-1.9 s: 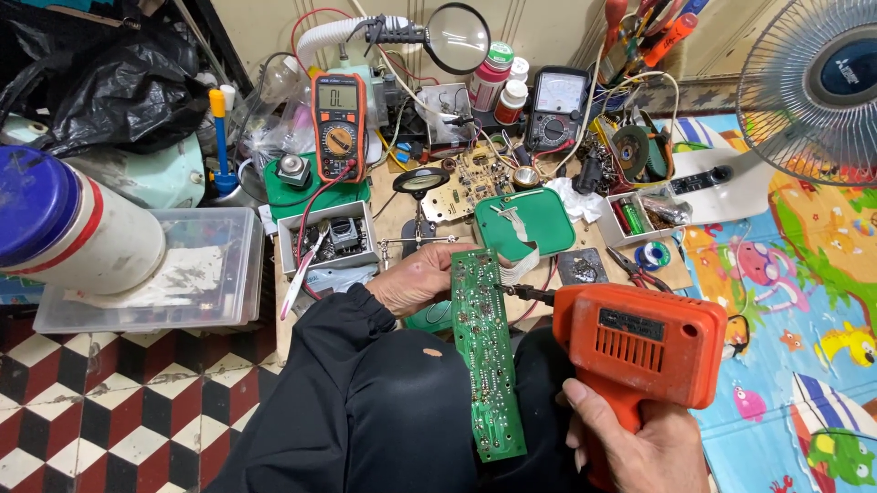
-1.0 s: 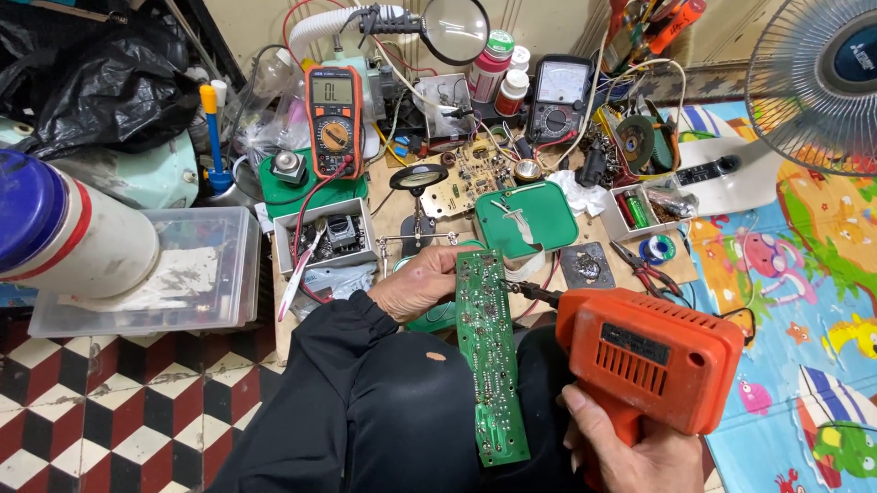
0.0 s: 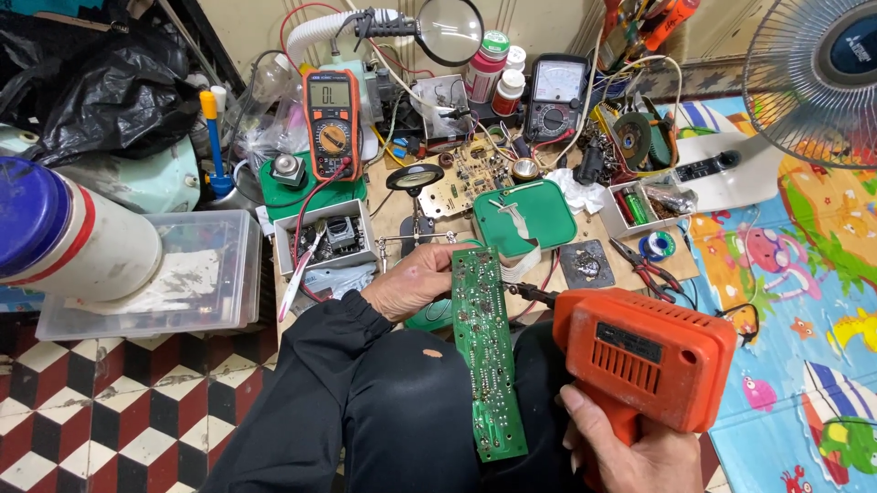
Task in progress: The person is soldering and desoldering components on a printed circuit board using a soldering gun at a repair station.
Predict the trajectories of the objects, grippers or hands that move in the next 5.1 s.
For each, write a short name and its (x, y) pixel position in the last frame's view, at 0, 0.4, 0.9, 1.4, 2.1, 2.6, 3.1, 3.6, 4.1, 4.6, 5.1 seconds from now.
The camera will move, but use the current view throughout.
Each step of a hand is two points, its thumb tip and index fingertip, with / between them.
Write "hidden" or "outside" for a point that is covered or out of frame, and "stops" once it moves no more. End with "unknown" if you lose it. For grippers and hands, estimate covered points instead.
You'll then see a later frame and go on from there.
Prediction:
right hand: (566, 390)/(582, 383) (569, 389)/(585, 386) (573, 388)/(582, 391) (571, 388)/(582, 384) (570, 386)/(582, 384) (572, 378)/(574, 387) (572, 379)/(577, 384) (572, 377)/(580, 377) (572, 379)/(579, 381) (572, 380)/(574, 399) (571, 380)/(575, 402)

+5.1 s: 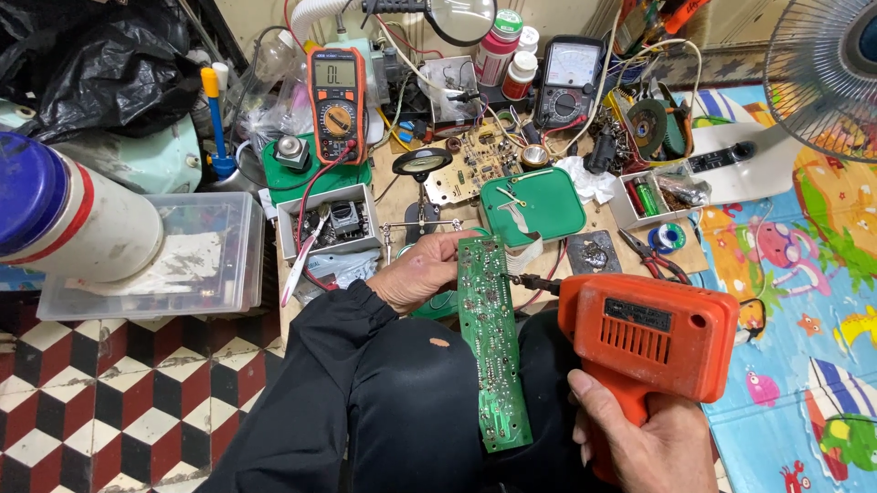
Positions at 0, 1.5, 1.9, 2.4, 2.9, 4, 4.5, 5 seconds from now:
left hand: (485, 267)/(504, 249) (491, 267)/(504, 267) (480, 272)/(499, 267) (470, 272)/(496, 267) (486, 271)/(488, 275) (489, 273)/(476, 249) (495, 272)/(457, 276) (494, 269)/(480, 267)

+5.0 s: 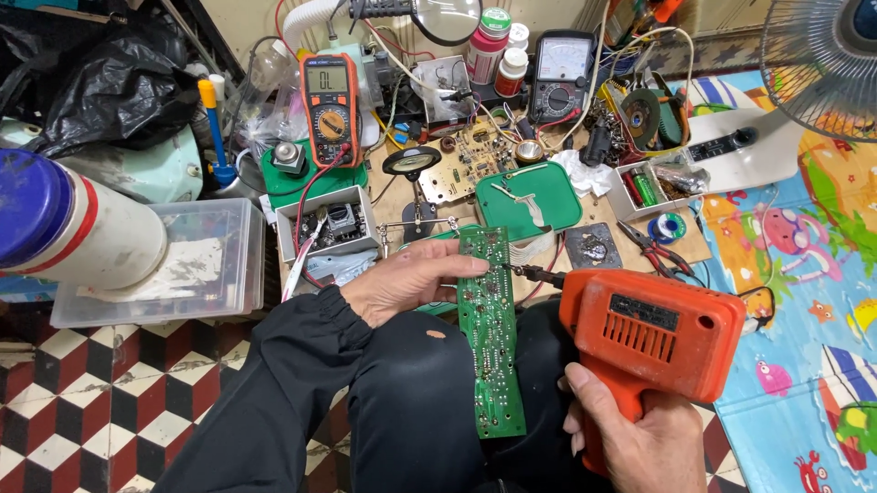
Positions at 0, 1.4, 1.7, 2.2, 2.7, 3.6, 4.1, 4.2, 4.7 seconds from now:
left hand: (485, 264)/(472, 263) (481, 266)/(480, 244) (462, 234)/(492, 246) (479, 262)/(497, 264) (479, 259)/(492, 266) (458, 265)/(491, 246) (457, 264)/(457, 264) (456, 265)/(484, 248) (457, 263)/(450, 267)
right hand: (575, 365)/(571, 383) (579, 363)/(571, 385) (580, 360)/(571, 381) (579, 358)/(569, 383) (575, 367)/(581, 377) (571, 365)/(581, 376) (571, 370)/(593, 365) (571, 370)/(595, 364) (564, 378)/(600, 304)

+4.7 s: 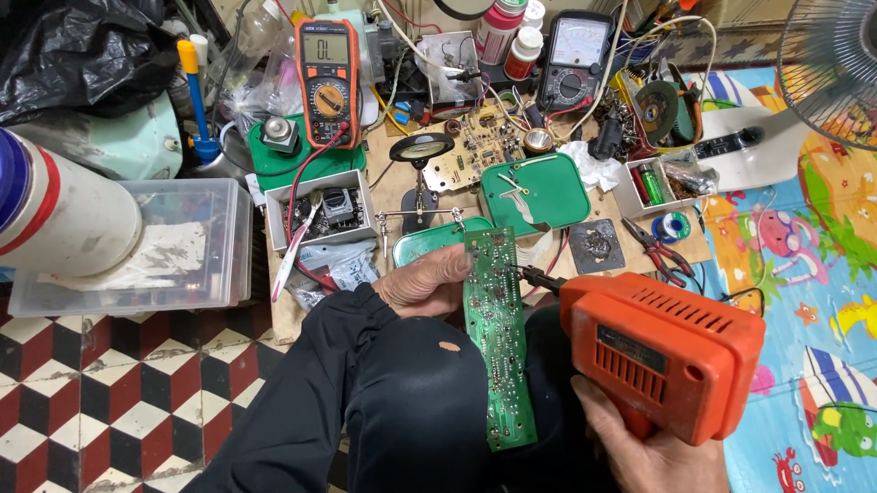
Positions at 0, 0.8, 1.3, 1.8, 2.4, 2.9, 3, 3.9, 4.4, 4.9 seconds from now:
orange soldering gun: (652, 360) (666, 350) (662, 349) (663, 353) (661, 351) (696, 355) (697, 355) (694, 352) (689, 354) (679, 355)
left hand: (466, 260)/(456, 262) (465, 262)/(466, 264) (465, 262)/(500, 252) (469, 264)/(486, 263) (477, 260)/(508, 262) (482, 267)/(504, 259) (482, 274)/(501, 266) (486, 270)/(505, 262) (487, 266)/(505, 265) (493, 269)/(499, 274)
right hand: (582, 391)/(623, 314) (589, 379)/(614, 367) (587, 378)/(607, 365) (590, 381)/(615, 366) (585, 376)/(607, 368) (605, 367)/(610, 371) (605, 366)/(608, 374) (604, 367)/(598, 377) (601, 369)/(597, 383) (594, 378)/(614, 375)

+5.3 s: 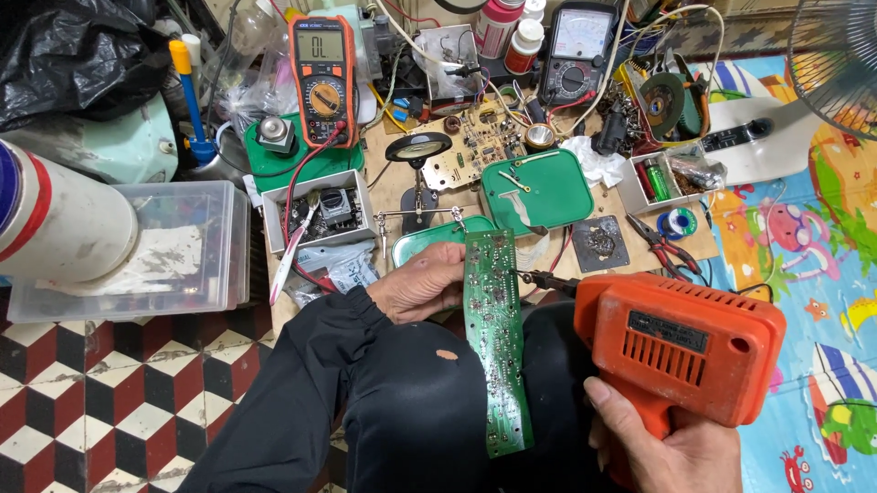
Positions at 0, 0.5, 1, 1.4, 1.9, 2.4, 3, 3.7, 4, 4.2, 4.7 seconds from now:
long green and brown circuit board with ribbon cable: (497, 342) (495, 342) (496, 344) (496, 345) (497, 347) (497, 347) (474, 319) (427, 280) (444, 263) (472, 262) (500, 204)
orange soldering gun: (670, 352) (669, 346) (665, 347) (667, 351) (705, 362) (714, 370) (762, 348) (663, 277) (646, 281) (641, 266) (640, 249)
left hand: (491, 268)/(499, 274) (489, 269)/(501, 273) (490, 267)/(505, 265) (465, 260)/(497, 243) (416, 266)/(416, 273) (407, 260)/(412, 268) (464, 269)/(474, 279) (421, 212)/(388, 187) (439, 199)/(410, 178) (467, 197)/(404, 242) (497, 155)/(481, 163)
right hand: (592, 380)/(612, 378) (589, 378)/(609, 370) (589, 378)/(606, 374) (589, 381)/(609, 377) (609, 382)/(610, 392) (611, 392)/(617, 381) (689, 365)/(646, 371) (636, 275)/(615, 297) (620, 273)/(602, 278) (616, 253)/(582, 273) (644, 218)/(637, 219)

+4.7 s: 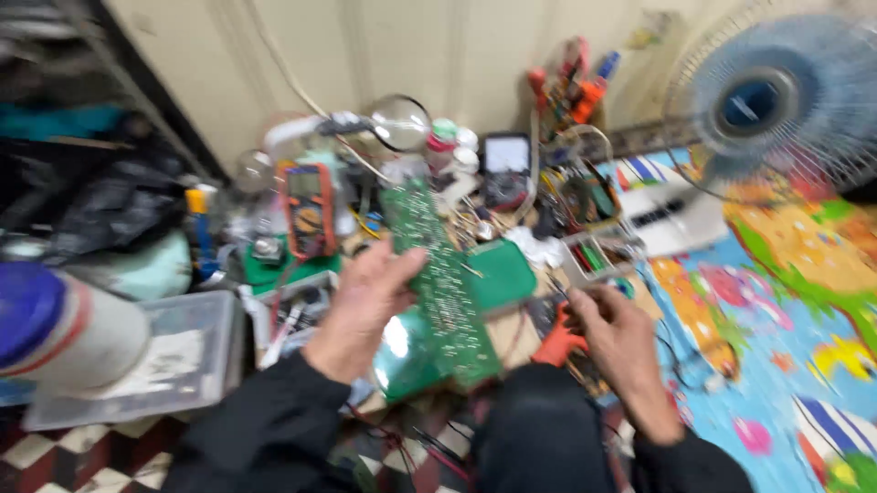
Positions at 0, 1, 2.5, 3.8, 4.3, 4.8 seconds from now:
long green and brown circuit board with ribbon cable: (438, 285) (413, 243) (360, 232) (369, 221) stops
left hand: (427, 249)/(419, 255) (349, 197)/(360, 191) (299, 202)/(304, 201) (360, 224)/(361, 206) stops
right hand: (569, 291)/(569, 294) (429, 225)/(390, 237) (407, 254)/(396, 244) (415, 249)/(404, 235) (415, 250)/(404, 237) (414, 249)/(407, 243)

